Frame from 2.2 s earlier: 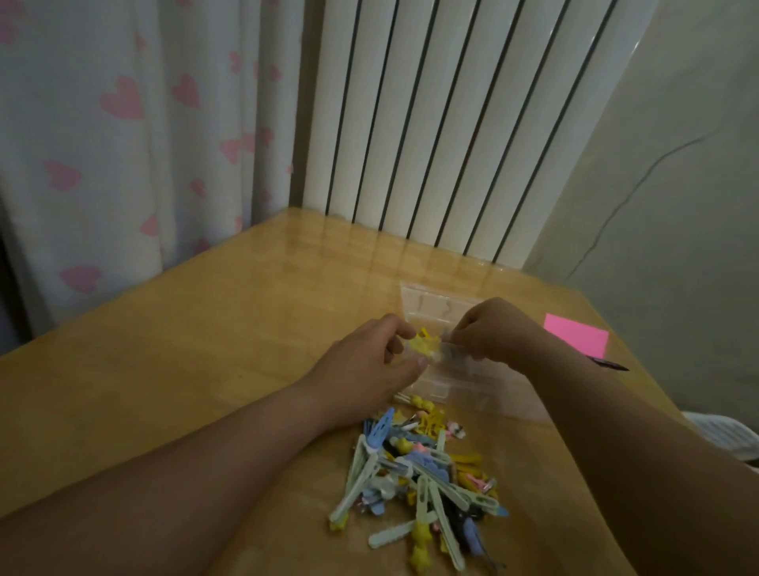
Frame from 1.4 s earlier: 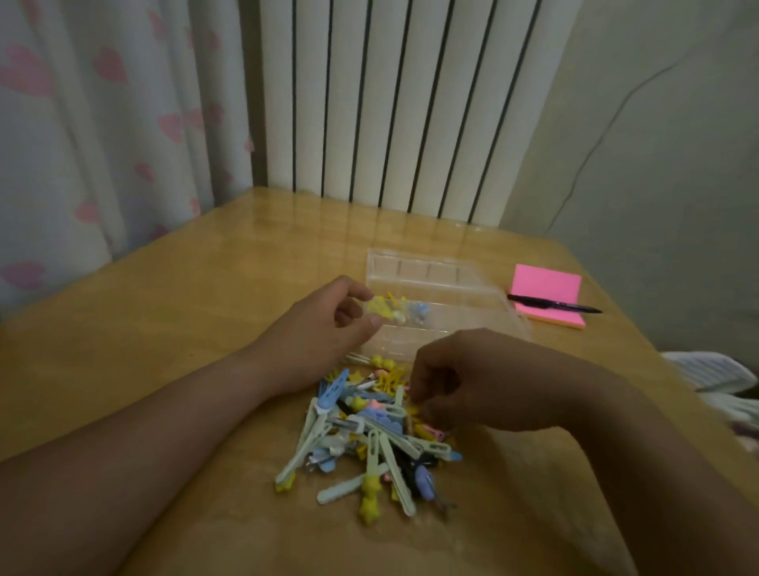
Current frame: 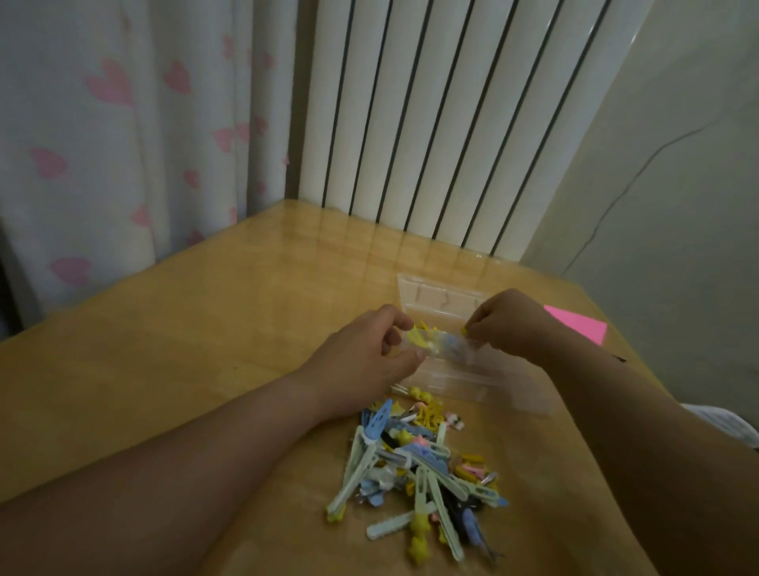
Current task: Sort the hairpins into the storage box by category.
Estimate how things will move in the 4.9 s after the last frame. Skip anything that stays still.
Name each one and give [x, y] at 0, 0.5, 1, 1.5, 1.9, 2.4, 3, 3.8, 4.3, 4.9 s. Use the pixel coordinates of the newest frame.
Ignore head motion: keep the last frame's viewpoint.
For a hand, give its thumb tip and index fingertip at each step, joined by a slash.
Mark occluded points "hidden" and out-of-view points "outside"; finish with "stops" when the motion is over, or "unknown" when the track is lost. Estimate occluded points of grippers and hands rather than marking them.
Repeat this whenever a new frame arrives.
tiny yellow hair clip: hidden hidden hidden hidden [454, 443] [501, 313] [464, 335] hidden hidden hidden
yellow hair clip: hidden hidden hidden hidden hidden hidden [430, 412] [426, 411] [490, 339] [471, 343]
right hand: [473, 337]/[471, 340] [484, 331]/[483, 332] [462, 452]/[454, 443] [463, 443]/[465, 435] [457, 443]/[460, 442] [501, 315]/[496, 309] [463, 328]/[470, 335] [438, 405]/[425, 397] [504, 348]/[503, 348] [484, 344]/[494, 353]

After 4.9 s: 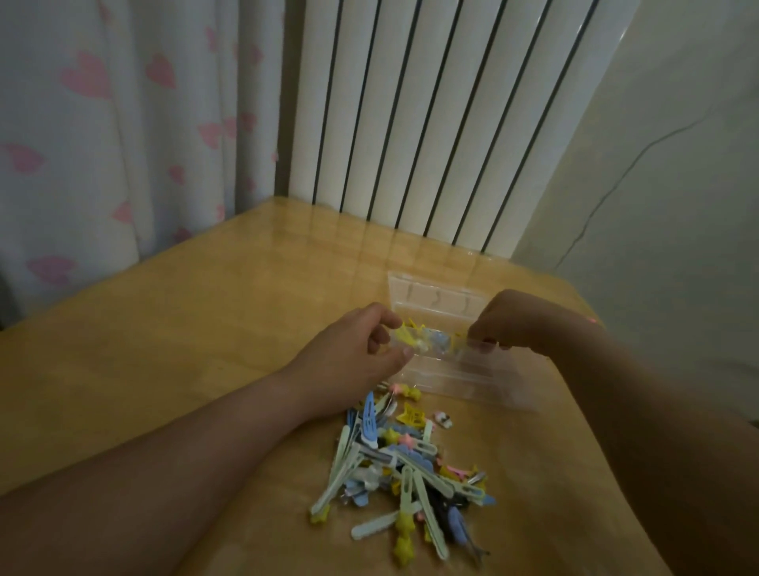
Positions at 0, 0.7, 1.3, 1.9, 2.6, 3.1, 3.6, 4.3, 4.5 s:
small white hair clip: [442, 419] [442, 419] [453, 363] [461, 321] [451, 334] stops
small yellow claw clip: [410, 416] [410, 416] [410, 416] [410, 416] [410, 416] [442, 359] [469, 338] stops
right hand: [473, 341]/[483, 350] [458, 403]/[453, 396] [438, 413]/[457, 414] [463, 321]/[465, 323] [428, 375]/[424, 382] [449, 353]/[449, 356] [475, 335]/[486, 337] [456, 339]/[451, 346] [415, 401]/[422, 407]

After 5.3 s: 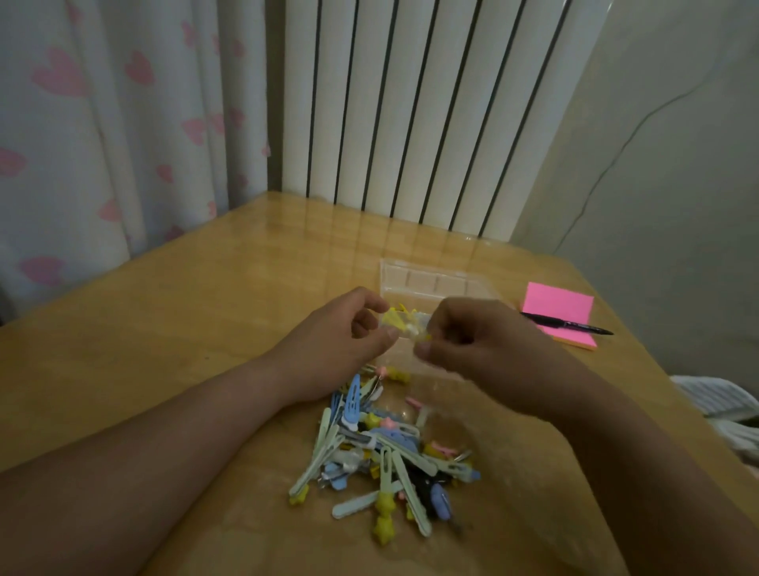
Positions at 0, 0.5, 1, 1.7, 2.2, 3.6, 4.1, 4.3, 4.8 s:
small yellow claw clip: [423, 338] [462, 310] [467, 324] stops
small pink hair clip: [414, 403] [414, 403] [414, 403] hidden hidden hidden [458, 320] hidden hidden
left hand: [394, 328]/[389, 308] [396, 328]/[388, 308] [395, 329]/[389, 310] [394, 329]/[387, 309] [397, 330]/[389, 308] [391, 321]/[396, 302] [382, 321]/[391, 302] [383, 324]/[390, 304] [384, 311]/[390, 306]
right hand: [418, 347]/[432, 351] [469, 305]/[468, 308] [469, 309]/[456, 309] [421, 379]/[429, 395] [421, 398]/[419, 404] [465, 345]/[465, 349] [461, 317]/[467, 320] [465, 295]/[466, 303] [385, 369]/[371, 350]

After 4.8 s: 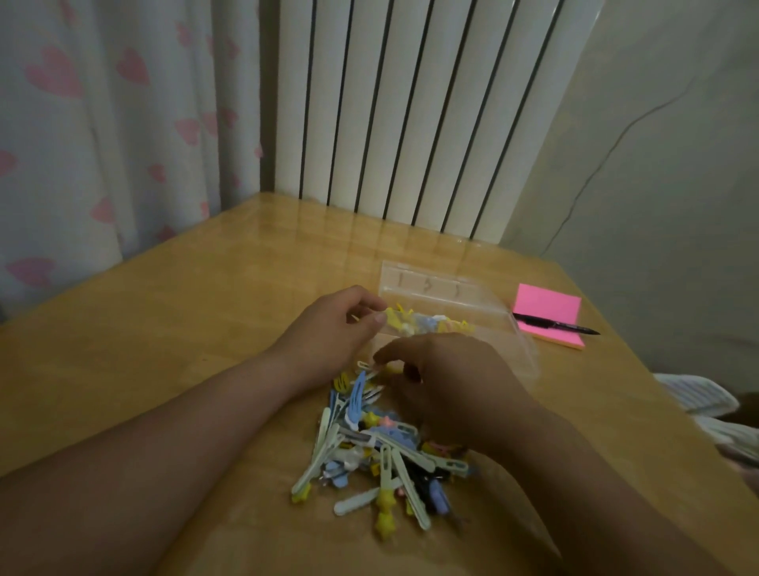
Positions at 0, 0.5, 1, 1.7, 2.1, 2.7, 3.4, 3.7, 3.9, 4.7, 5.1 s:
pale green hairpin: [370, 368] [382, 362] [481, 304] [482, 326] [481, 328] stops
pale green hairpin with yellow stars: [379, 370] [379, 370] [379, 370] [379, 370] [379, 370] [494, 290] [489, 324] [491, 327] [492, 329] [496, 338] [496, 338]
left hand: [381, 312]/[386, 307] [383, 314]/[388, 309] [382, 314]/[388, 309] [383, 313]/[387, 309] [384, 311]/[389, 311] [383, 314]/[387, 310] [384, 313]/[387, 309] [393, 322]/[388, 310] stops
right hand: [383, 369]/[369, 350] [404, 369]/[408, 369] [493, 313]/[497, 316] [488, 313]/[499, 317] [417, 372]/[411, 366] [489, 289]/[495, 298] [498, 310]/[511, 325] [499, 300]/[496, 313] [472, 308]/[468, 311] [436, 405]/[428, 400] [426, 408]/[431, 409]

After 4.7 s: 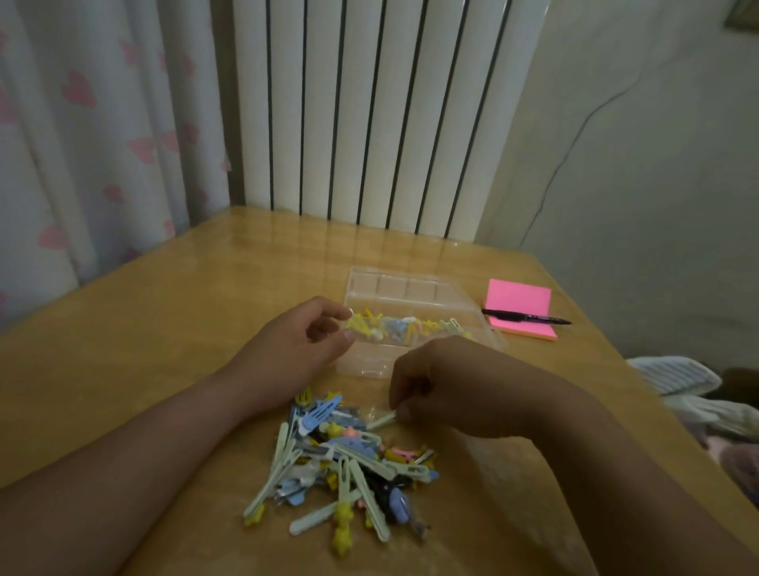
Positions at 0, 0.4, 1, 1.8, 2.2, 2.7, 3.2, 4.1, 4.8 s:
long pale green hairpin: [383, 420] [376, 421] [460, 296] [453, 319] [449, 331] stops
hairpin with pink and yellow stars: [350, 433] [350, 433] [350, 433] [350, 433] [347, 432] [372, 408] [437, 298] [428, 327] [428, 327]
right hand: [401, 409]/[393, 406] [390, 413]/[396, 414] [464, 300]/[463, 304] [397, 333]/[396, 344] [349, 433]/[378, 434] [382, 416]/[398, 415] [438, 303]/[448, 311] [445, 305]/[444, 312] [397, 334]/[390, 329]

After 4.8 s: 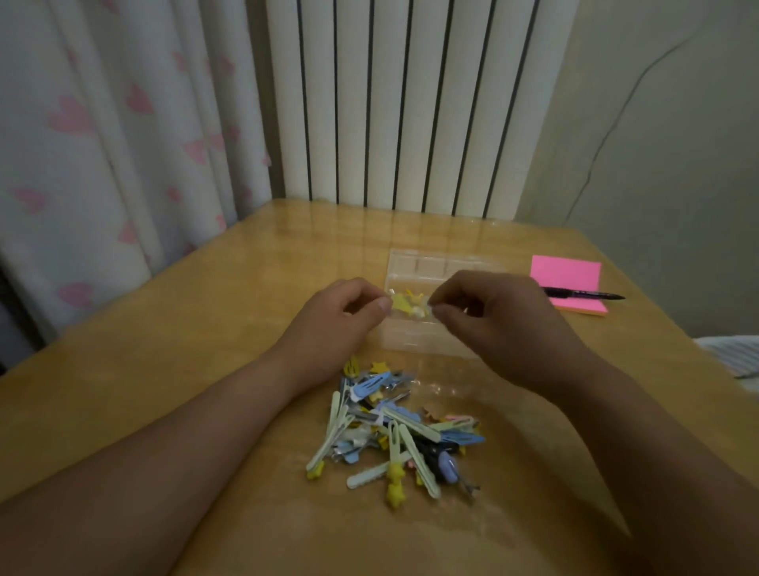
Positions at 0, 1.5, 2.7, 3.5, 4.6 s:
yellow snap hair clip: [351, 368] [351, 368] [351, 368] hidden [460, 302]
left hand: [386, 299]/[390, 307] [375, 292]/[379, 298] [362, 283]/[369, 287] stops
right hand: [440, 308]/[432, 303] [378, 365]/[401, 370] [381, 336]/[363, 334] [353, 365]/[346, 362] [464, 287]/[463, 288]

